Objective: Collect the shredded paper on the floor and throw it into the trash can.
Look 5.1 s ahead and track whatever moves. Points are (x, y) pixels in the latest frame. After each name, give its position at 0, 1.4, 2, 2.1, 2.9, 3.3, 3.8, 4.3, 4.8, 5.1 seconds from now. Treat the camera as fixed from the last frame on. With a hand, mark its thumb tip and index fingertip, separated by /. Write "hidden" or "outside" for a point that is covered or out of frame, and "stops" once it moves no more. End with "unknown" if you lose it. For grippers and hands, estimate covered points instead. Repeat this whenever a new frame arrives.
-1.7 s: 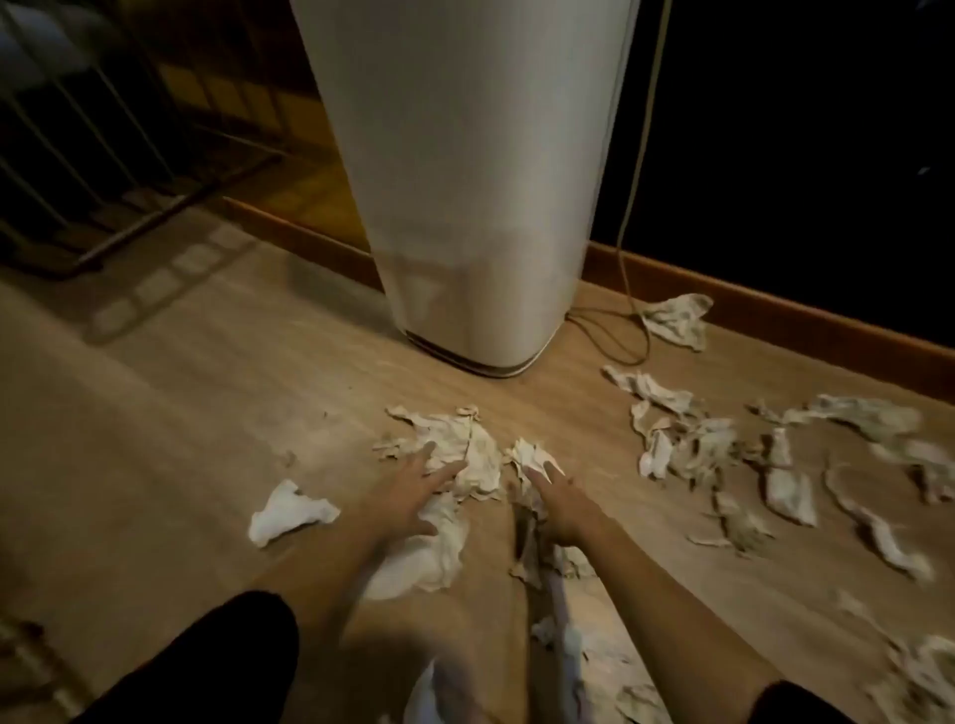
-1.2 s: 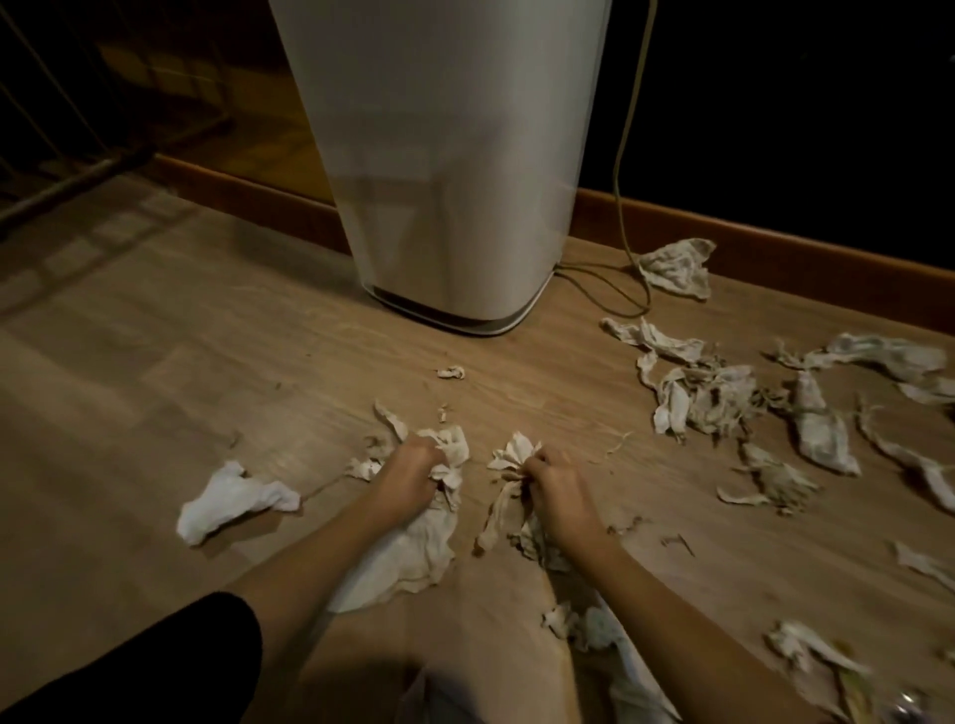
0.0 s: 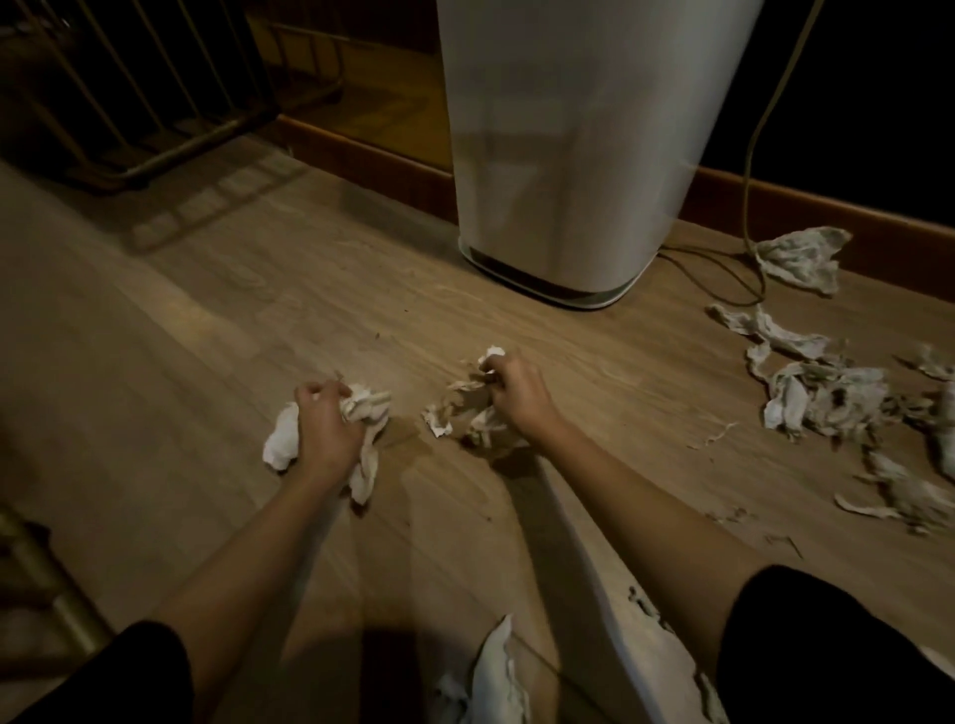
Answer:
wad of shredded paper: (363, 425) (502, 665) (465, 550) (447, 520) (548, 519) (696, 516) (453, 436) (426, 484) (894, 377) outside
wad of shredded paper: (477, 400) (591, 492) (532, 444) (523, 471) (692, 560) (745, 509) (668, 432) (577, 442) outside outside
left hand: (361, 416)/(347, 398) (479, 694)/(559, 682) (452, 556)/(477, 539) (429, 526)/(454, 507) (512, 519)/(530, 511) (661, 498)/(685, 494) (424, 464)/(432, 439) (392, 513)/(404, 493) (849, 380)/(861, 377) outside
right hand: (494, 385)/(483, 369) (590, 535)/(575, 499) (506, 502)/(507, 470) (514, 525)/(506, 510) (703, 600)/(688, 581) (750, 550)/(733, 534) (687, 461)/(669, 446) (590, 470)/(584, 466) outside outside

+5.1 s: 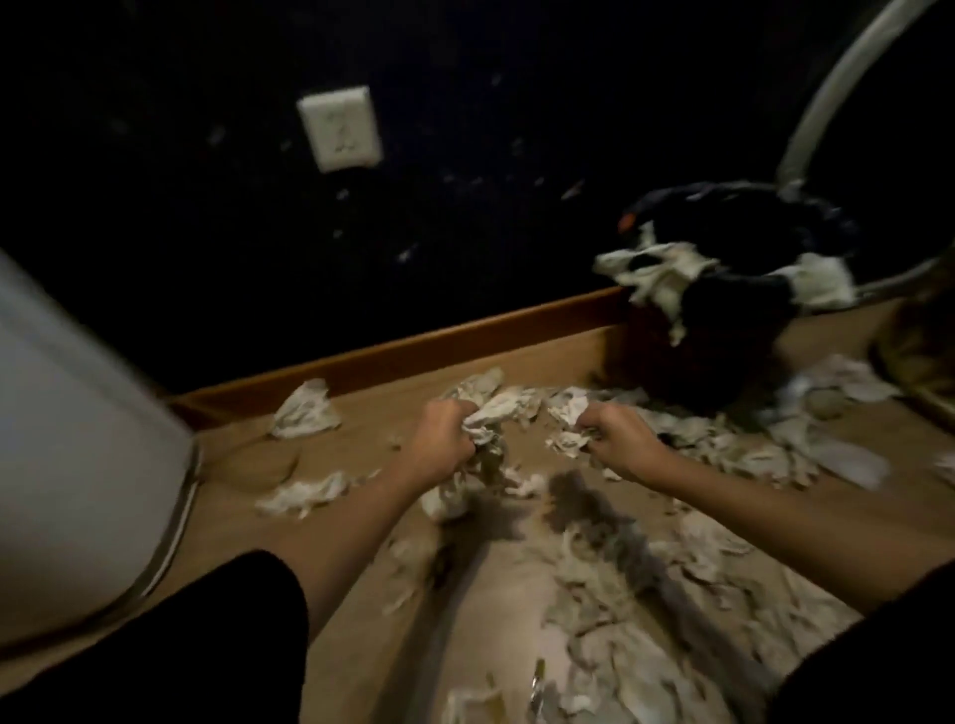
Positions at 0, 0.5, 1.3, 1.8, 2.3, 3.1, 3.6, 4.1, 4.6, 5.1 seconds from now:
wad of shredded paper: (485, 418) (697, 185) hidden hidden hidden hidden hidden hidden hidden hidden
wad of shredded paper: (569, 418) (727, 212) hidden hidden hidden hidden hidden hidden hidden hidden
paper wad with yellow wrapper: hidden hidden hidden (593, 611) (531, 673) (513, 611) outside outside (545, 713) (435, 520)
wad of shredded paper: hidden hidden hidden (628, 670) (636, 672) (608, 649) (600, 699) outside outside (476, 614)
left hand: (459, 439)/(474, 430) (709, 223)/(695, 182) (612, 414)/(626, 403) (589, 608)/(598, 600) (508, 684)/(517, 671) (502, 613)/(501, 601) outside outside (529, 721)/(542, 710) (417, 524)/(428, 507)
right hand: (593, 443)/(578, 434) (722, 223)/(724, 224) (652, 449)/(661, 435) (608, 683)/(662, 646) (664, 667)/(665, 646) (617, 656)/(634, 635) (617, 710)/(619, 680) outside outside (498, 627)/(499, 592)

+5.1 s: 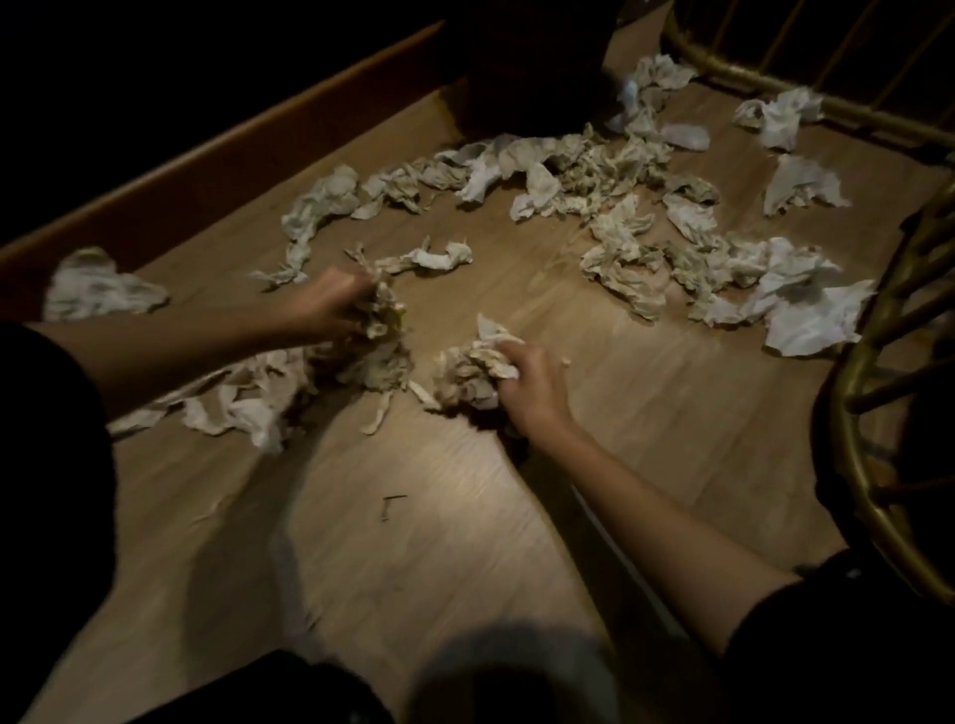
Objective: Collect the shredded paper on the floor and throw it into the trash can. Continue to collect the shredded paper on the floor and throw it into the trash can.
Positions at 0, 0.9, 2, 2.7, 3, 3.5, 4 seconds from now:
paper wad with yellow wrapper: (380, 311) (346, 72) hidden hidden hidden hidden hidden
wad of shredded paper: (473, 370) (397, 55) hidden hidden hidden hidden hidden
left hand: (364, 322)/(363, 304) (316, 81)/(331, 77) outside outside (202, 168)/(205, 145) (188, 521)/(191, 497) (218, 563)/(217, 538)
right hand: (502, 365)/(486, 339) (407, 72)/(390, 54) outside outside (202, 76)/(201, 74) (293, 579)/(281, 573) (327, 469)/(328, 470)

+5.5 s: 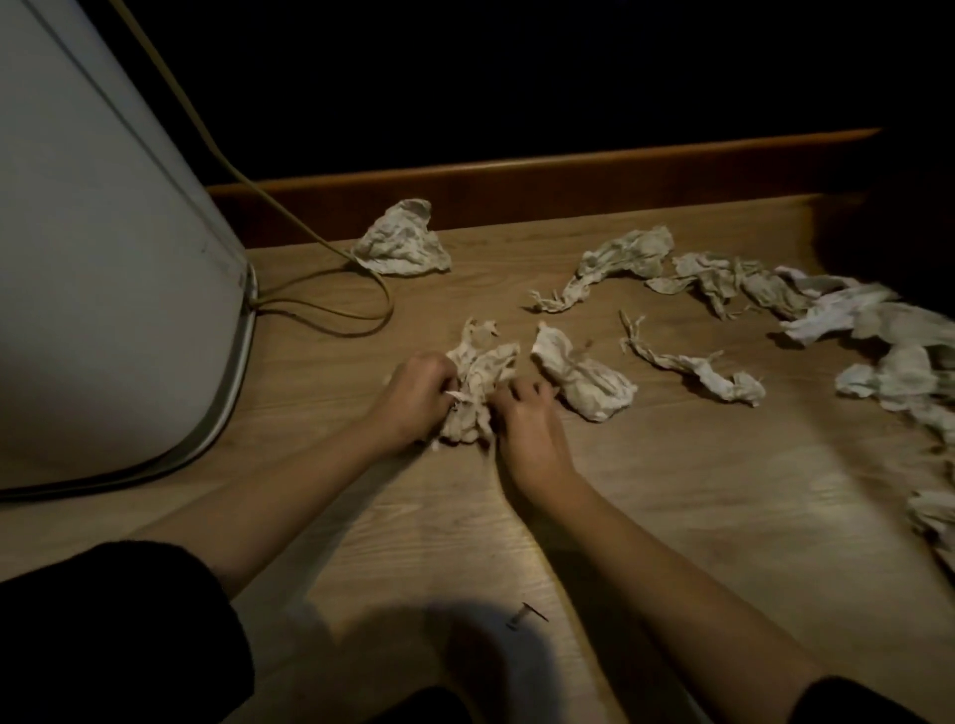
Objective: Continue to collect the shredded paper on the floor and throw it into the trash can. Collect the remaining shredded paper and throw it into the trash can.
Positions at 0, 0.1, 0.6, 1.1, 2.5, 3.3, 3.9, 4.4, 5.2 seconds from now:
wad of shredded paper: (475, 388) (479, 403) (525, 419) (383, 352) (574, 252) (451, 251) (647, 191) outside hidden
wad of shredded paper: (586, 382) (579, 384) (559, 367) (461, 329) (673, 278) (533, 309) (685, 219) outside hidden
triangular crumpled tissue: (401, 240) (401, 240) (401, 240) (401, 240) (401, 240) (392, 247) (571, 155) outside hidden
left hand: (446, 397)/(447, 399) (452, 408)/(454, 412) (510, 434)/(543, 424) (370, 355)/(388, 338) (566, 254)/(576, 237) (434, 269)/(438, 256) (636, 203)/(649, 196) outside outside
right hand: (501, 413)/(489, 393) (510, 421)/(498, 413) (582, 399)/(567, 378) (456, 351)/(453, 339) (674, 282)/(697, 268) (540, 331)/(524, 314) (751, 203)/(721, 198) outside outside

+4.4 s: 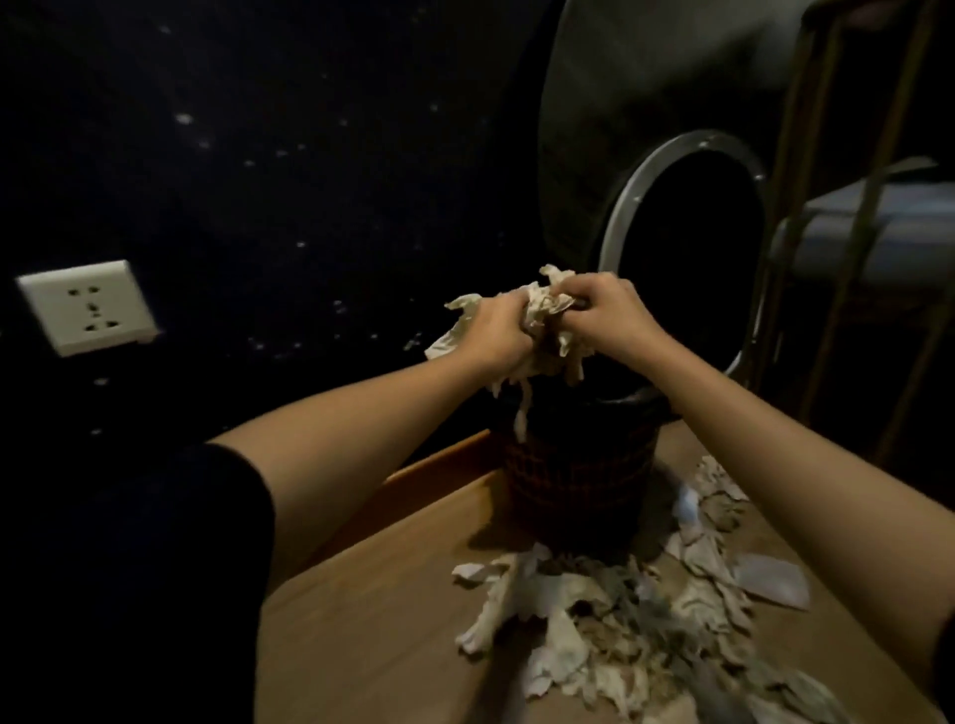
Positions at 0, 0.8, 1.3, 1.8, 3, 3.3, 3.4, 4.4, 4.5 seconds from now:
large wad of shredded paper: hidden outside outside outside outside (709, 680) (691, 624) (627, 520) (615, 460)
left hand: (538, 332)/(535, 313) (697, 489)/(710, 473) (676, 697)/(697, 657) outside outside (653, 709)/(680, 718) (634, 644)/(650, 654) (573, 535)/(598, 531) (556, 470)/(574, 469)
right hand: (563, 315)/(544, 301) (724, 494)/(707, 487) outside outside outside (797, 708)/(781, 705) (781, 665)/(769, 653) (658, 552)/(644, 545) (639, 488)/(627, 478)

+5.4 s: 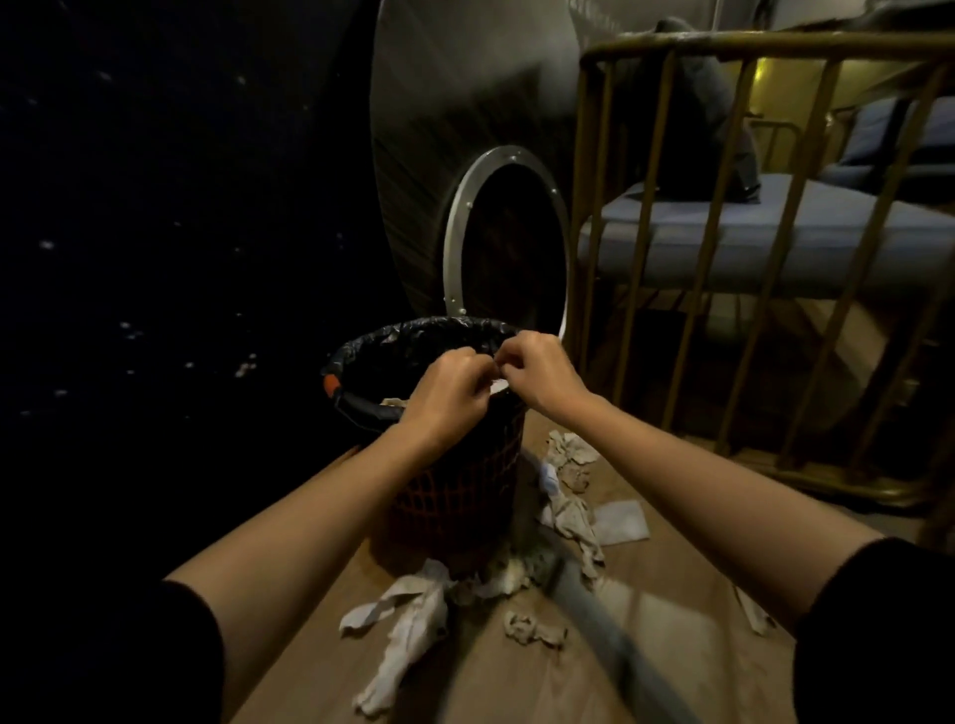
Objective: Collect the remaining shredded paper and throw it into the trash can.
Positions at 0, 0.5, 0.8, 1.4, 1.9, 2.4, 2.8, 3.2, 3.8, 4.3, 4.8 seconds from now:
large wad of shredded paper: (434, 419) (404, 403) (404, 403) (404, 403) (404, 403) (404, 403) (404, 403) (404, 403) (404, 403) hidden hidden
wad of shredded paper: (575, 525) (575, 525) (586, 543) (562, 506) (604, 520) (745, 604) (781, 612) (677, 589) (493, 591) (450, 617) (479, 600)
wad of shredded paper: (570, 454) (570, 454) (570, 454) (575, 459) (646, 487) (664, 502) (739, 457) (710, 526) (559, 546) (545, 525) (513, 572)
crumpled white tissue: (701, 485) (701, 485) (701, 485) (701, 485) (701, 485) (676, 494) (749, 447) (716, 524) hidden hidden hidden
flat torn tissue: (775, 572) (775, 572) (775, 572) (775, 572) (775, 572) (779, 575) (782, 577) (672, 564) (549, 573) (447, 580) hidden
left hand: (484, 382)/(494, 377) (580, 527)/(576, 494) (586, 527)/(585, 505) (555, 491)/(557, 463) (591, 505)/(599, 504) (741, 572)/(733, 583) (774, 599)/(773, 606) (668, 591)/(670, 598) (486, 582)/(485, 573) (433, 618)/(432, 608) (466, 606)/(469, 574)
right hand: (506, 366)/(495, 366) (609, 511)/(601, 491) (622, 533)/(612, 533) (579, 473)/(564, 459) (664, 484)/(657, 476) (693, 510)/(686, 510) (754, 463)/(752, 455) (738, 536)/(723, 516) (586, 552)/(565, 539) (570, 530)/(556, 514) (513, 599)/(502, 584)

